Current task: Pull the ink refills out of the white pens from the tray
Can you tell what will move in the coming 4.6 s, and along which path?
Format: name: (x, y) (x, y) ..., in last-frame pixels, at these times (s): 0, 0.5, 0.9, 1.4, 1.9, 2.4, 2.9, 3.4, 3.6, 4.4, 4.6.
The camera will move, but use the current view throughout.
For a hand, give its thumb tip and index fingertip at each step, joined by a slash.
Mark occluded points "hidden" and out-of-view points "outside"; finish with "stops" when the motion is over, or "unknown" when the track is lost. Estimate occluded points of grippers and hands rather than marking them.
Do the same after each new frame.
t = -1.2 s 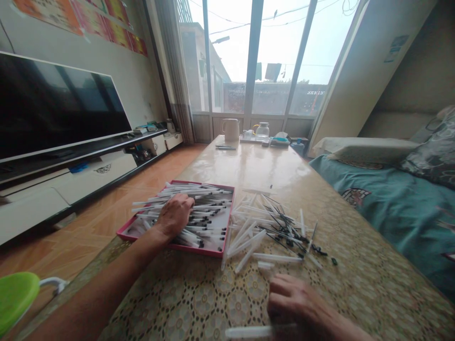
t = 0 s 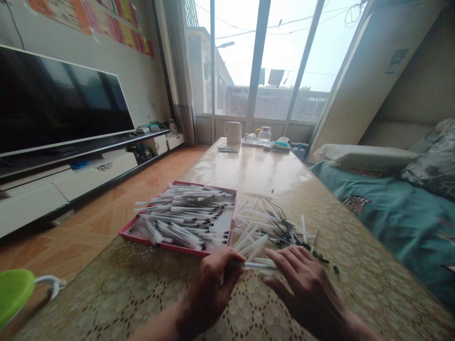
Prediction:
white pen: (256, 266) (263, 295) (265, 296) (279, 263) (260, 279) (254, 257) stops
left hand: (240, 268)/(243, 267) (255, 299)/(248, 302) (263, 290)/(243, 312) (240, 252)/(241, 242) (267, 288)/(263, 278) (253, 254)/(249, 255) stops
right hand: (272, 271)/(268, 257) (274, 301)/(284, 309) (273, 308)/(284, 306) (285, 271)/(288, 279) (271, 289)/(268, 294) (287, 263)/(287, 279) (287, 268)/(287, 283) (285, 270)/(282, 271) (286, 270)/(281, 271) (287, 271)/(279, 269) (290, 268)/(286, 266)

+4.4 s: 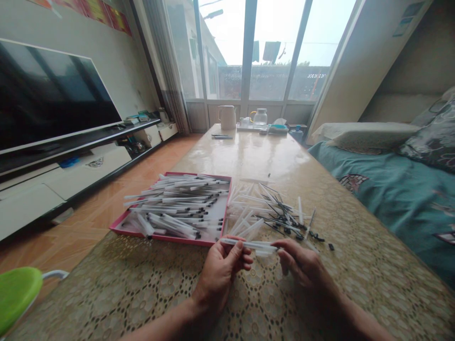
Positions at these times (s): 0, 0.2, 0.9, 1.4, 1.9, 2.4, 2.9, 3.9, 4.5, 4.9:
white pen: hidden hidden hidden hidden hidden hidden (247, 234) (260, 250) (264, 269) (270, 255)
left hand: (246, 243)/(243, 243) (246, 242)/(242, 243) (242, 242)/(241, 239) (248, 248)/(226, 217) (207, 245)/(214, 247) (190, 222)/(193, 224) (245, 239)/(248, 240) (249, 257)/(248, 255) (259, 276)/(249, 278) (244, 249)/(231, 275)
right hand: (281, 253)/(274, 252) (284, 251)/(280, 249) (320, 227)/(324, 230) (303, 225)/(301, 216) (300, 230)/(298, 224) (299, 230)/(298, 224) (290, 245)/(285, 234) (278, 258)/(275, 239) (270, 273)/(281, 280) (281, 262)/(291, 270)

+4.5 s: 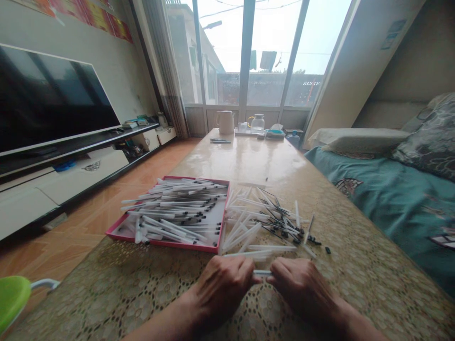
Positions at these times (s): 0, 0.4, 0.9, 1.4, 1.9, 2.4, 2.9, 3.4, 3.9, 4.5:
white pen: (262, 274) (268, 258) (275, 253) (258, 263) (254, 253) (252, 251) stops
left hand: (257, 281)/(248, 282) (242, 253)/(229, 279) (238, 249)/(237, 231) (251, 262)/(252, 259) (242, 252)/(242, 251) stops
right hand: (268, 277)/(279, 284) (279, 265)/(288, 274) (275, 260)/(273, 259) (279, 268)/(274, 272) (285, 260)/(286, 274) (284, 260)/(280, 260) (283, 259)/(280, 264) (282, 260)/(277, 259) (283, 258)/(279, 265) (283, 254)/(285, 257)

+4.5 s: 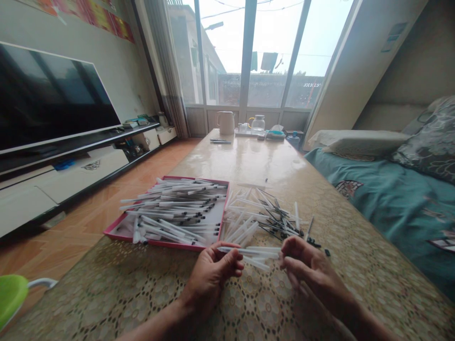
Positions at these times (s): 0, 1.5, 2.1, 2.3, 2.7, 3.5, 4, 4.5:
white pen: (249, 252) (246, 281) stops
white pen: hidden hidden hidden hidden (203, 223) (256, 251) (257, 271) (263, 284)
left hand: (239, 252)/(239, 251) (207, 280)/(222, 283) (174, 227)/(178, 231) (171, 223)/(171, 230) (215, 225)/(211, 221) (242, 255)/(240, 249) (248, 272)/(257, 271) (256, 291)/(249, 296)
right hand: (282, 256)/(284, 259) (300, 235)/(297, 228) (299, 235)/(296, 229) (300, 235)/(297, 229) (295, 242)/(291, 236) (289, 258)/(287, 260) (268, 280)/(271, 283) (265, 292)/(277, 296)

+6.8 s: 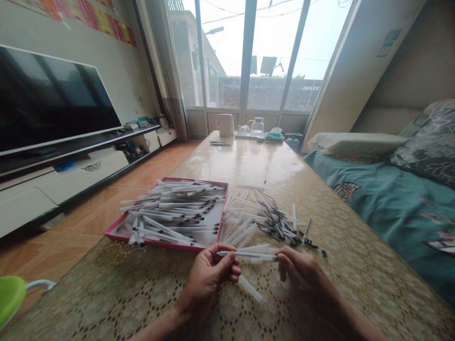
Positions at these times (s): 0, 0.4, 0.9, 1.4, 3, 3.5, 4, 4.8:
white pen: (248, 255) (248, 255) (248, 255) (248, 255) (246, 237) (240, 248) stops
left hand: (238, 254)/(235, 254) (237, 254)/(235, 254) (237, 253)/(234, 253) (237, 254)/(234, 253) (235, 244)/(223, 216) (244, 307)/(262, 281) (192, 189)/(188, 192) (247, 274)/(255, 280)
right hand: (279, 259)/(277, 267) (278, 261)/(276, 265) (279, 260)/(275, 266) (278, 260)/(275, 264) (301, 224)/(301, 222) (296, 237)/(293, 231) (293, 237)/(292, 233) (276, 280)/(269, 262)

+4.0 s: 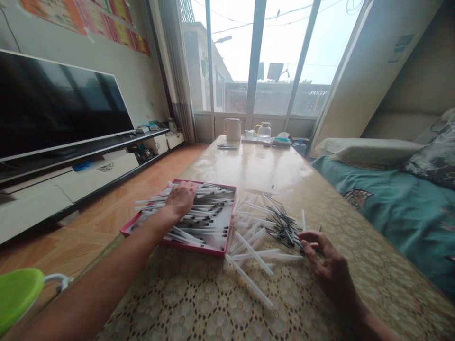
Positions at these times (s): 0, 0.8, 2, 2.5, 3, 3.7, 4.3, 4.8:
white pen: hidden (270, 274) (298, 260) (273, 268) (261, 266) (257, 262) stops
left hand: (203, 191)/(199, 194) (258, 277)/(266, 284) (241, 265)/(235, 287) (253, 270)/(251, 251) (249, 263)/(246, 262) (245, 259)/(243, 260) stops
right hand: (303, 243)/(302, 238) (287, 285)/(279, 267) (295, 268)/(306, 279) (281, 275)/(281, 281) (293, 267)/(294, 285) (290, 268)/(292, 284) (290, 269)/(290, 281) (288, 270)/(284, 270)

